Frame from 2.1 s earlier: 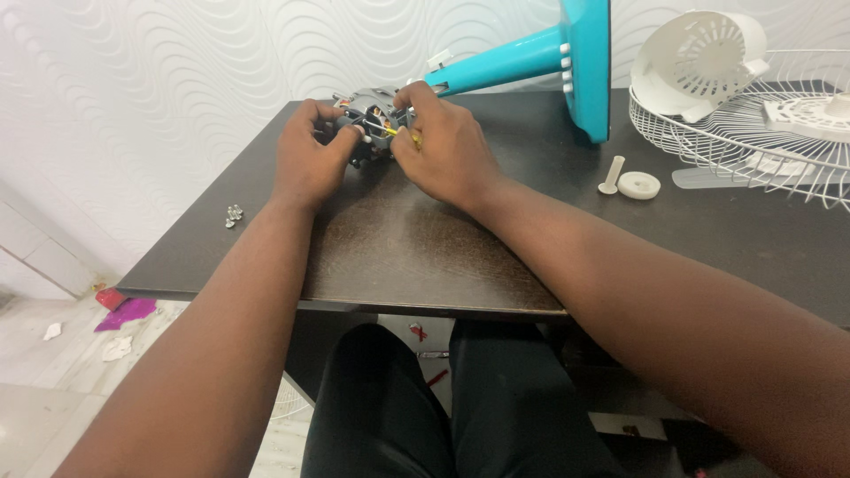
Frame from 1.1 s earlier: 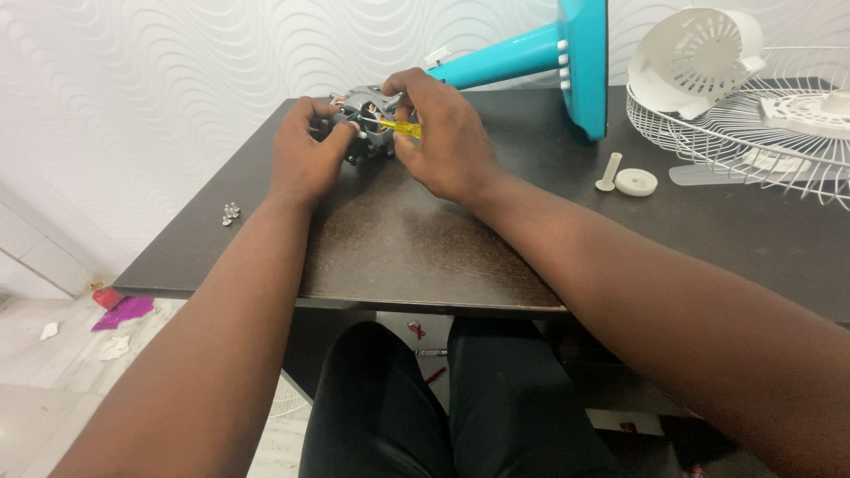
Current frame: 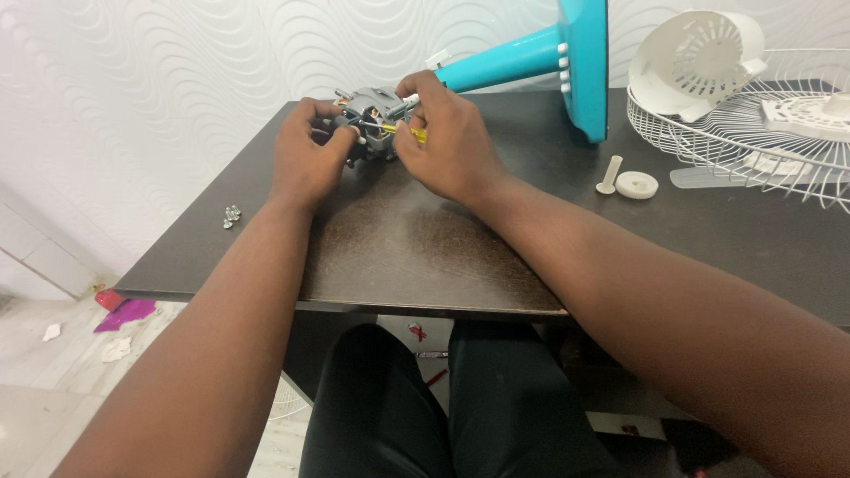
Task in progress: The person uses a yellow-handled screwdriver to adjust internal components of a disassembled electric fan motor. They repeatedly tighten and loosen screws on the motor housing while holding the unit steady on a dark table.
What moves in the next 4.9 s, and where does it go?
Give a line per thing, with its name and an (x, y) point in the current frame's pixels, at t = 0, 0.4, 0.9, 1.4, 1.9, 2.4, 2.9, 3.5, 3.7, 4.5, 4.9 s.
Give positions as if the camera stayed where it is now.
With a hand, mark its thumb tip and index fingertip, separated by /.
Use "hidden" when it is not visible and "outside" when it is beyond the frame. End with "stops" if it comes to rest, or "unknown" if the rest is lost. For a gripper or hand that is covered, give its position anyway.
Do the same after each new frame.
left hand: (350, 130)/(337, 115) (347, 131)/(334, 115) (348, 131)/(336, 116) (349, 131)/(336, 115) (349, 132)/(336, 116) (346, 129)/(335, 113) (348, 130)/(333, 114) (362, 138)/(340, 111) stops
right hand: (400, 129)/(402, 93) (394, 140)/(387, 95) (397, 144)/(392, 103) (398, 137)/(396, 104) (397, 144)/(392, 98) (401, 144)/(388, 96) (397, 144)/(389, 101) (395, 136)/(403, 118) (400, 130)/(400, 112) (406, 125)/(413, 114) (402, 126)/(406, 118)

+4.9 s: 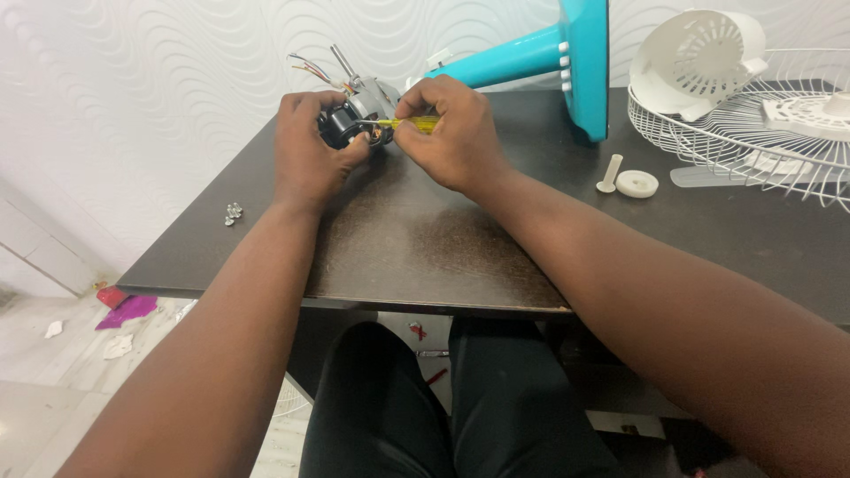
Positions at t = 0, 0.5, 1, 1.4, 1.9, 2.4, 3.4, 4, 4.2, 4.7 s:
yellow-handled screwdriver: (400, 122) (400, 122) (402, 105) (398, 108) (403, 112) stops
right hand: (403, 125)/(406, 116) (403, 124)/(406, 115) (400, 108)/(409, 94) (390, 112)/(392, 98) (387, 109)/(402, 108) (391, 112)/(395, 105) (386, 118)/(390, 110) stops

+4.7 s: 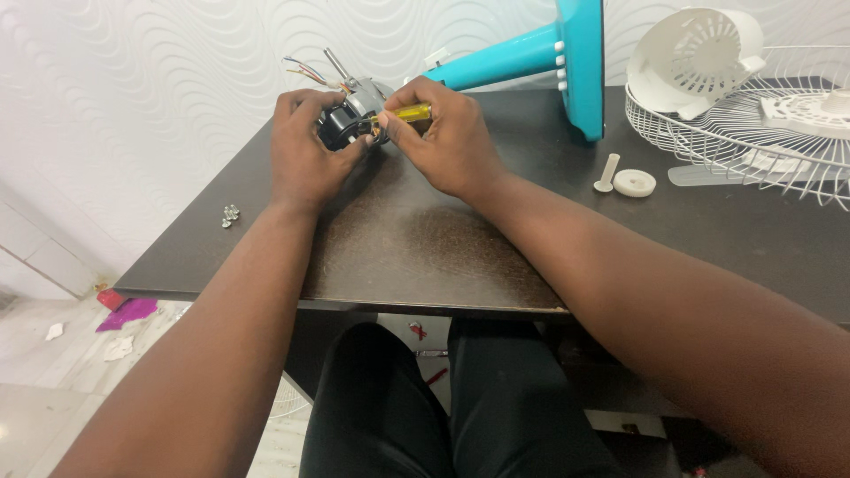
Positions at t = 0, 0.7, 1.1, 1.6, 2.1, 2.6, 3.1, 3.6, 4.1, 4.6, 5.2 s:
left hand: (368, 140)/(341, 99) (366, 141)/(341, 99) (363, 143)/(352, 102) (367, 131)/(336, 105) (370, 134)/(324, 128) (373, 135)/(334, 111) (373, 135)/(336, 113) (371, 135)/(334, 113) (373, 132)/(338, 107) (373, 132)/(342, 109) (374, 133)/(344, 111)
right hand: (380, 116)/(388, 107) (387, 119)/(395, 116) (390, 118)/(400, 116) (395, 112)/(397, 110) (397, 116)/(404, 109) (391, 121)/(400, 110) (387, 110)/(399, 111) (394, 121)/(405, 106) (401, 110)/(404, 85) (400, 109)/(403, 80) (397, 122)/(399, 83)

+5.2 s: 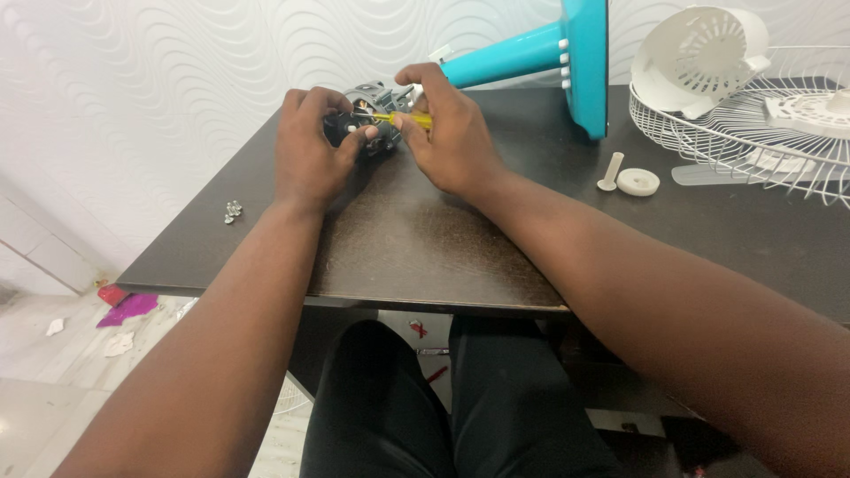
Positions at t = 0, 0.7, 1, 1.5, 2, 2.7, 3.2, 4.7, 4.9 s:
left hand: (375, 132)/(345, 110) (370, 136)/(343, 108) (371, 137)/(345, 108) (373, 138)/(348, 109) (379, 135)/(353, 110) (357, 128)/(344, 109) stops
right hand: (398, 121)/(400, 82) (398, 127)/(398, 84) (395, 120)/(403, 106) (389, 134)/(391, 105) (396, 134)/(394, 93) (393, 131)/(391, 95) (392, 121)/(398, 118) (390, 115)/(397, 78) (395, 132)/(390, 86)

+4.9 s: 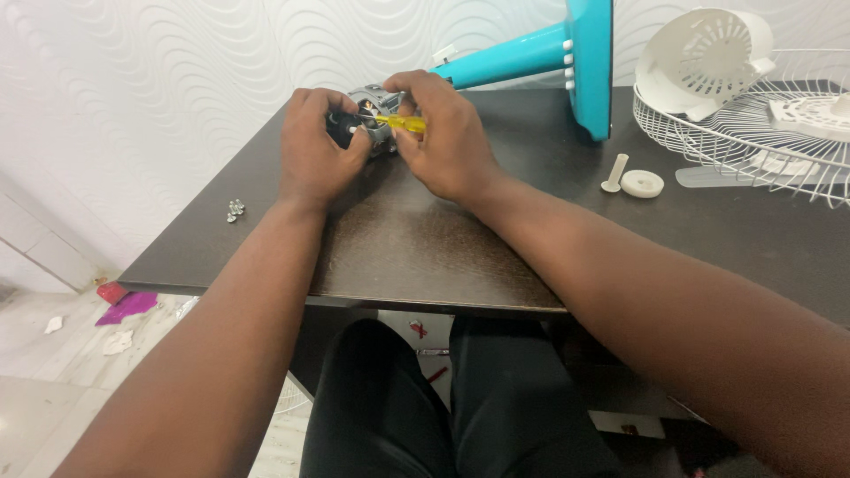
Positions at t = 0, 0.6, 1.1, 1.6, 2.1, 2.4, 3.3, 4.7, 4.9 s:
yellow-handled screwdriver: (393, 121) (391, 121) (396, 119) (394, 133) (393, 157) (393, 156) (389, 156) (402, 124) (401, 125)
left hand: (359, 128)/(348, 109) (361, 129)/(346, 108) (362, 125)/(344, 106) (310, 103)/(308, 110) (321, 108)/(324, 129) (328, 107)/(330, 134) (318, 100)/(330, 123) (367, 117)/(335, 116) (366, 120)/(334, 111)
right hand: (397, 131)/(392, 86) (392, 119)/(397, 93) (398, 133)/(398, 103) (407, 120)/(401, 119) (403, 146)/(403, 135) (398, 146)/(401, 130) (391, 161)/(387, 130) (398, 132)/(408, 116) (399, 133)/(409, 120)

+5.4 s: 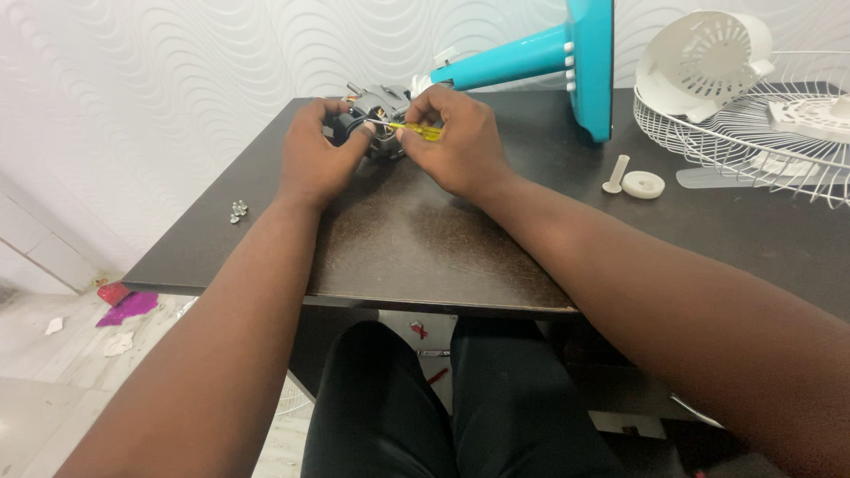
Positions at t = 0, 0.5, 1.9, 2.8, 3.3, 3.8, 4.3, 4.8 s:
yellow-handled screwdriver: (404, 126) (400, 128) (403, 130) (396, 135) (394, 140) (388, 142) stops
left hand: (368, 129)/(344, 108) (359, 127)/(345, 112) (359, 127)/(343, 110) (345, 127)/(347, 115) (343, 127)/(348, 108) (342, 126)/(349, 106) (334, 123)/(349, 106) (333, 117)/(357, 100)
right hand: (402, 133)/(414, 122) (406, 133)/(419, 125) (405, 140)/(406, 98) (398, 143)/(395, 107) (395, 149)/(393, 113) (392, 156)/(381, 116) (392, 152)/(391, 127) (389, 151)/(394, 134)

